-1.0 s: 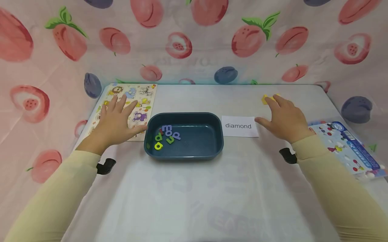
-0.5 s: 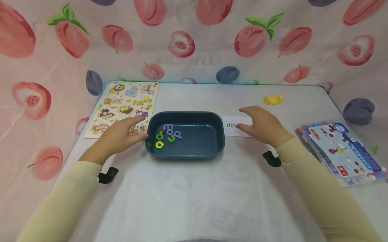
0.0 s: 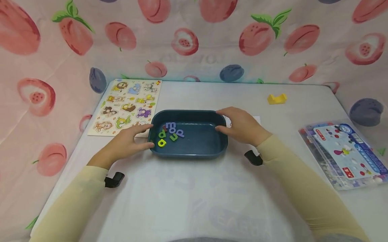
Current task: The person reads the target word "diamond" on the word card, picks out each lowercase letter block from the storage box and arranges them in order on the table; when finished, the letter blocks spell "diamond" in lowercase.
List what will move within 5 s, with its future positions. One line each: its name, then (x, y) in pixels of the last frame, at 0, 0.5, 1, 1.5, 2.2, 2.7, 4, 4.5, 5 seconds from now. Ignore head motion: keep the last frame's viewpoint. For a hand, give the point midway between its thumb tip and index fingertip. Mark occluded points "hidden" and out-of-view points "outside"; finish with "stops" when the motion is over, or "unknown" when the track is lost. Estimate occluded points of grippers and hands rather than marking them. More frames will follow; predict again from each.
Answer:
right hand: (217, 121) (194, 130) (179, 134) (175, 128) (174, 124) (169, 128) (162, 133) (162, 134) (167, 131)

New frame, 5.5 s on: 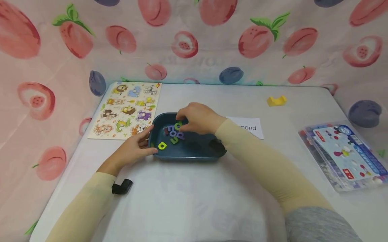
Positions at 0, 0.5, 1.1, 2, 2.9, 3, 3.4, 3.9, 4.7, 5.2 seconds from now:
green letter d block: (178, 125) (205, 123) (235, 122) (231, 135) stops
right hand: (180, 126) (207, 125) (236, 124) (233, 135) (232, 138) (232, 138) (233, 138) (232, 138) (233, 135) (225, 117)

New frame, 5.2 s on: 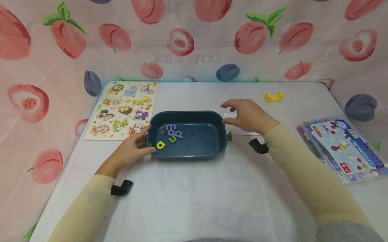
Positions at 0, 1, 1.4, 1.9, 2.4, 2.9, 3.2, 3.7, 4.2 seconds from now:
right hand: (223, 115) (169, 126) (164, 130) (162, 133) stops

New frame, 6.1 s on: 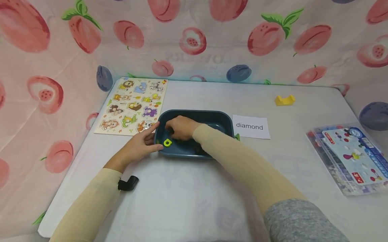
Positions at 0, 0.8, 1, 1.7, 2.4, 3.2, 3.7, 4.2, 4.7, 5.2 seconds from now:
dark red letter i block: hidden (183, 119) (197, 119) (247, 124) (246, 134) (244, 137) stops
right hand: (169, 133) (182, 122) (195, 120) (246, 125) (246, 135) (243, 136) (243, 136) (243, 136) (243, 135) (243, 129)

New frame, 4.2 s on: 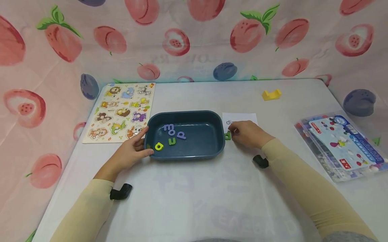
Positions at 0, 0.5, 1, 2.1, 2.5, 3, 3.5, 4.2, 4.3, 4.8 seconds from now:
right hand: (233, 133) (233, 132) (231, 126) (213, 110) (193, 110) (173, 122) (163, 134) (159, 142) stops

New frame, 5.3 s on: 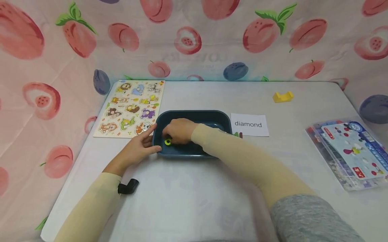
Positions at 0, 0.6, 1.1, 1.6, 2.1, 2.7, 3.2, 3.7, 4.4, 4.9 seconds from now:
yellow letter a block: (168, 141) (175, 128) (187, 123) (204, 120) (223, 121) (241, 124) (249, 131) (249, 135) stops
right hand: (168, 140) (176, 128) (189, 124) (204, 121) (225, 122) (242, 125) (251, 132) (252, 134) (249, 136) (250, 137)

